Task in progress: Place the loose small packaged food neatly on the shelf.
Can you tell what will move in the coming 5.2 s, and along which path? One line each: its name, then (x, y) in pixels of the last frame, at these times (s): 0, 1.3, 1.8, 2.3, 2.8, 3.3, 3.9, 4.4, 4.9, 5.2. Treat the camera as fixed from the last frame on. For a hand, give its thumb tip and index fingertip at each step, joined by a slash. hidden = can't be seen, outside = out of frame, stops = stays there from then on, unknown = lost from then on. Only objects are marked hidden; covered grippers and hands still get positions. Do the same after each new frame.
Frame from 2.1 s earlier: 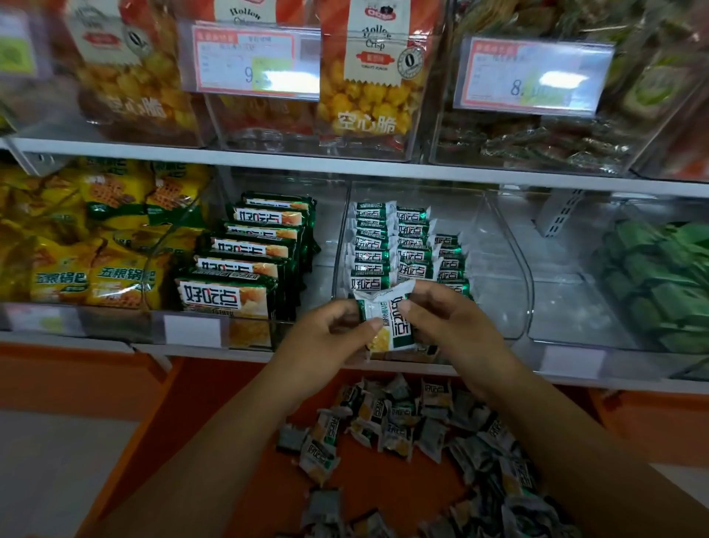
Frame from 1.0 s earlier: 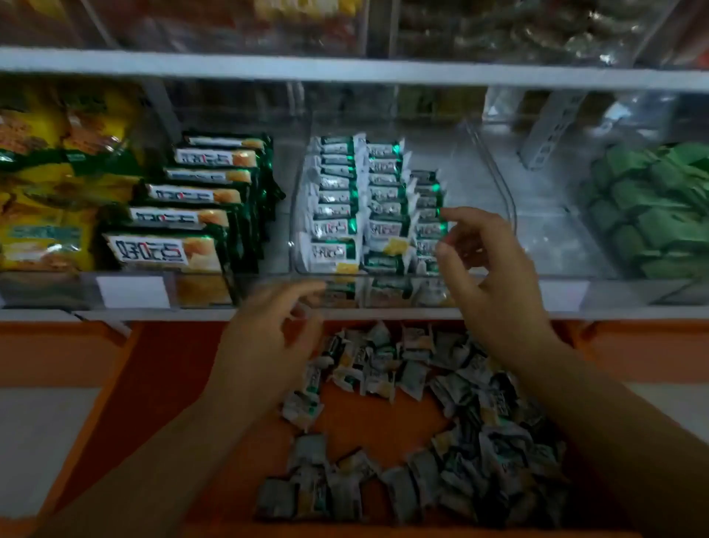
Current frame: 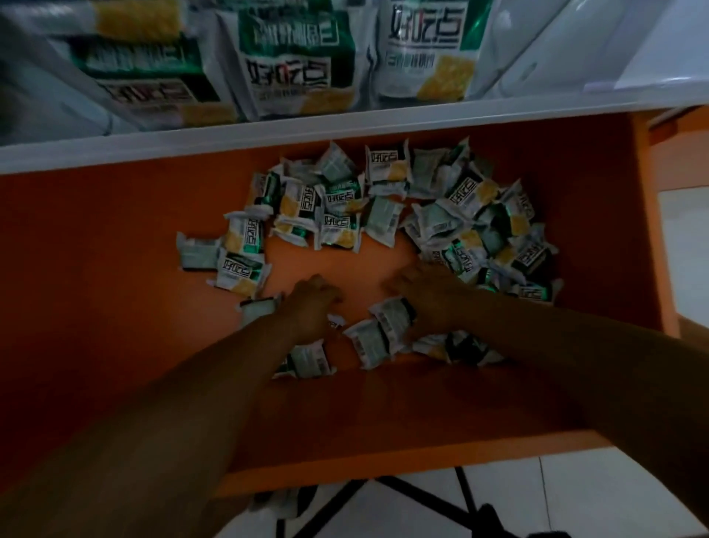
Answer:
small green and white biscuit packet: hidden (399, 320) (402, 300) (403, 290) (405, 271) hidden outside outside stops
small green and white biscuit packet: hidden hidden (386, 355) (380, 359) (358, 318) hidden hidden hidden outside outside
small green and white biscuit packet: hidden (312, 327) (317, 311) (310, 321) (330, 272) hidden hidden hidden hidden hidden
small green and white biscuit packet: hidden hidden (298, 293) (290, 306) hidden hidden hidden hidden hidden hidden
left hand: (337, 334)/(341, 292) (318, 310)/(310, 291) (317, 291)/(312, 290) (310, 304)/(307, 296) (337, 253)/(313, 231) (70, 154)/outside unknown
right hand: (403, 341)/(385, 279) (385, 345)/(387, 303) (396, 317)/(397, 280) (389, 367)/(380, 318) (371, 313)/(380, 254) unknown

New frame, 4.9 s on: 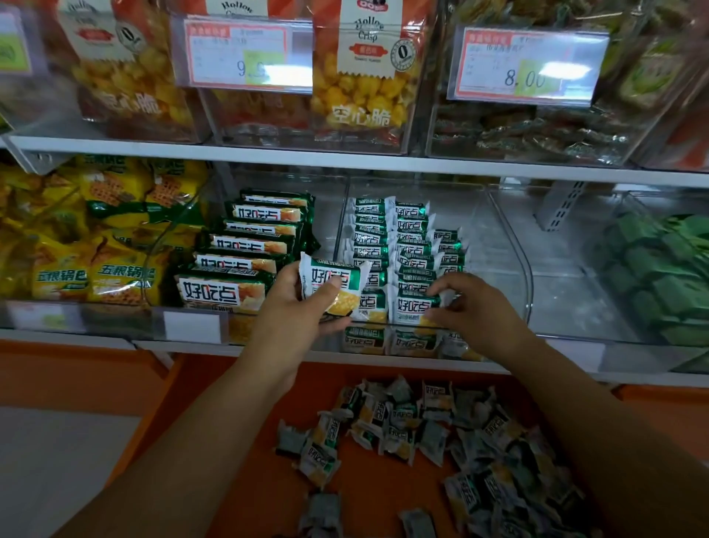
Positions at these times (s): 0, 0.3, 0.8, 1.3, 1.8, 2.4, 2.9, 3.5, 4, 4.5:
small green and white biscuit packet: (335, 286) (342, 296) (397, 304) (416, 306) (419, 311) stops
small green and white biscuit packet: hidden hidden hidden (352, 274) (409, 283) (450, 215) (448, 222) stops
left hand: (335, 275)/(312, 248) (341, 287)/(325, 265) (400, 295)/(387, 282) (346, 267)/(349, 259) (386, 269)/(377, 240) (346, 261)/(337, 224) (347, 262)/(336, 225) (372, 376)/(379, 345) (336, 510)/(341, 466) (331, 522)/(333, 481)
right hand: (423, 312)/(428, 297) (420, 315)/(425, 301) (403, 314)/(403, 266) (415, 314)/(410, 293) (415, 291)/(417, 267) (459, 218)/(452, 203) (447, 217)/(447, 209) (456, 301)/(450, 287) (404, 530)/(394, 488) outside/(396, 537)

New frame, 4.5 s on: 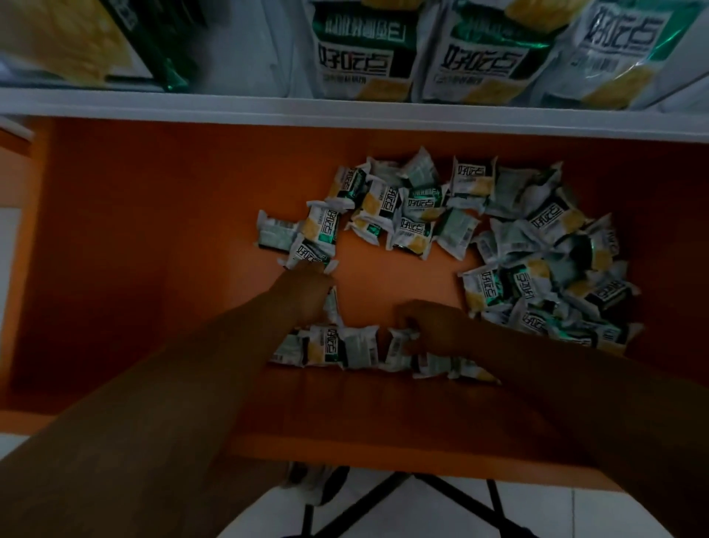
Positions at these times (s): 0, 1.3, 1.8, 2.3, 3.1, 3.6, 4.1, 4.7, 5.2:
small green and white biscuit packet: hidden (639, 300) (683, 232) hidden hidden outside outside hidden hidden
small green and white biscuit packet: (331, 305) (457, 104) outside hidden hidden hidden hidden hidden hidden
left hand: (332, 319)/(333, 280) (621, 236)/(533, 10) (527, 100)/outside unknown
right hand: (399, 349)/(402, 329) outside unknown

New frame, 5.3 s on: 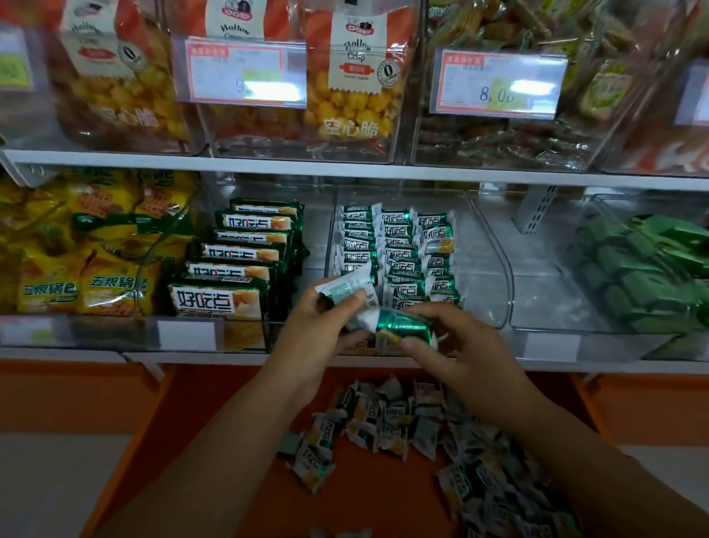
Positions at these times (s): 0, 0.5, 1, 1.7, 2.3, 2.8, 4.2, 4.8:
small green and white biscuit packet: (397, 326) (397, 329) (415, 300) (437, 240) (440, 244) stops
small green and white biscuit packet: (348, 291) (356, 294) (350, 289) (333, 284) (348, 297) (404, 317) (444, 264) (445, 266)
left hand: (364, 294)/(356, 279) (393, 312)/(372, 283) (375, 298)/(356, 271) (345, 284)/(335, 265) (352, 294)/(330, 272) (392, 325)/(388, 295) (336, 300)/(326, 258) (363, 495)/(369, 470)
right hand: (401, 341)/(399, 313) (400, 332)/(397, 310) (405, 313)/(412, 300) (441, 244)/(430, 230) (417, 261)/(410, 239) (396, 340)/(391, 291) (440, 263)/(433, 246) (451, 479)/(438, 453)

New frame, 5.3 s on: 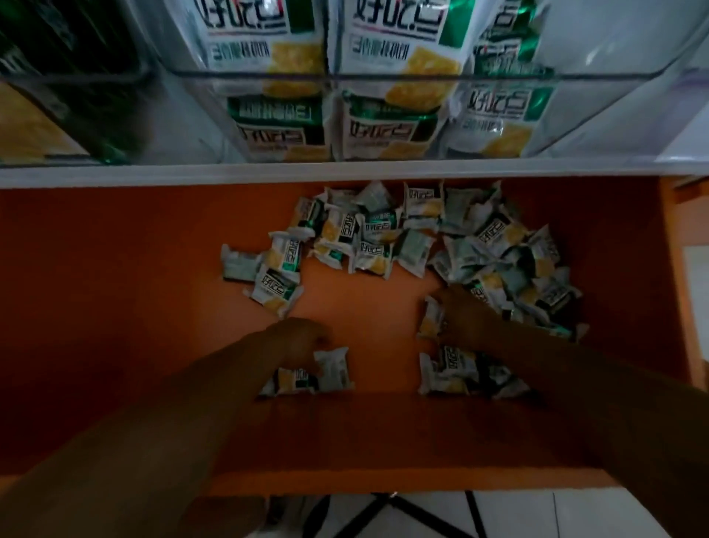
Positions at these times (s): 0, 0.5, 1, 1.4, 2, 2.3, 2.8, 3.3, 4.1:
small green and white biscuit packet: (432, 318) (436, 346) (426, 334) (492, 266) outside outside outside outside outside
small green and white biscuit packet: hidden hidden hidden (443, 324) (309, 189) hidden outside outside outside
small green and white biscuit packet: (331, 369) (339, 347) (338, 320) (383, 274) (176, 12) hidden hidden outside outside
left hand: (320, 371)/(329, 336) (331, 353)/(334, 339) (336, 327)/(334, 306) (393, 303)/(393, 259) (366, 154)/outside unknown
right hand: (433, 340)/(431, 292) (433, 370)/(431, 312) (426, 359)/(432, 309) (466, 304)/(468, 252) outside outside outside (511, 5)/outside outside

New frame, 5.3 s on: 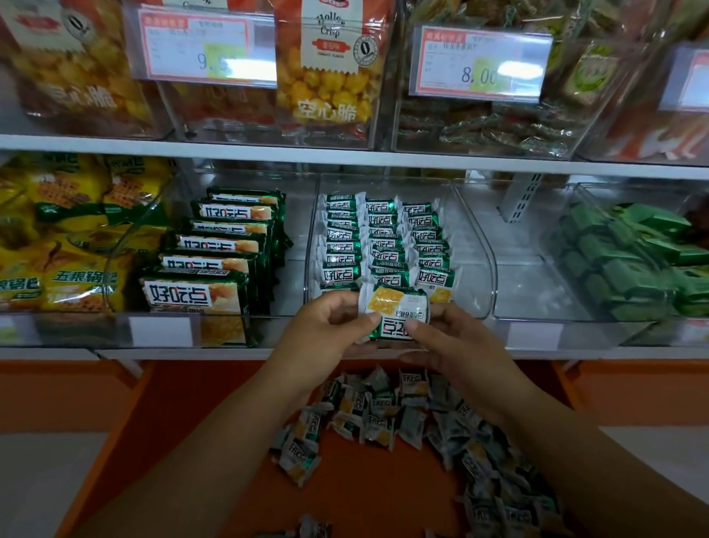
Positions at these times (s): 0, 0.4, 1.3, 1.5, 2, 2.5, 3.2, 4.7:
small green and white biscuit packet: (394, 312) (447, 273) (444, 295) (444, 295) (444, 295) (444, 295) (444, 295) hidden
small green and white biscuit packet: hidden hidden outside outside outside (261, 501) (308, 445) (331, 308)
small green and white biscuit packet: outside outside outside outside outside (297, 477) (364, 431) (443, 310)
small green and white biscuit packet: (298, 460) (298, 460) (298, 460) (298, 460) (298, 460) (298, 460) (357, 403) (347, 337)
left hand: (377, 316)/(376, 307) (318, 293)/(293, 254) (319, 417)/(329, 384) unknown
right hand: (405, 321)/(402, 318) (446, 272)/(447, 241) (421, 385)/(417, 381) unknown

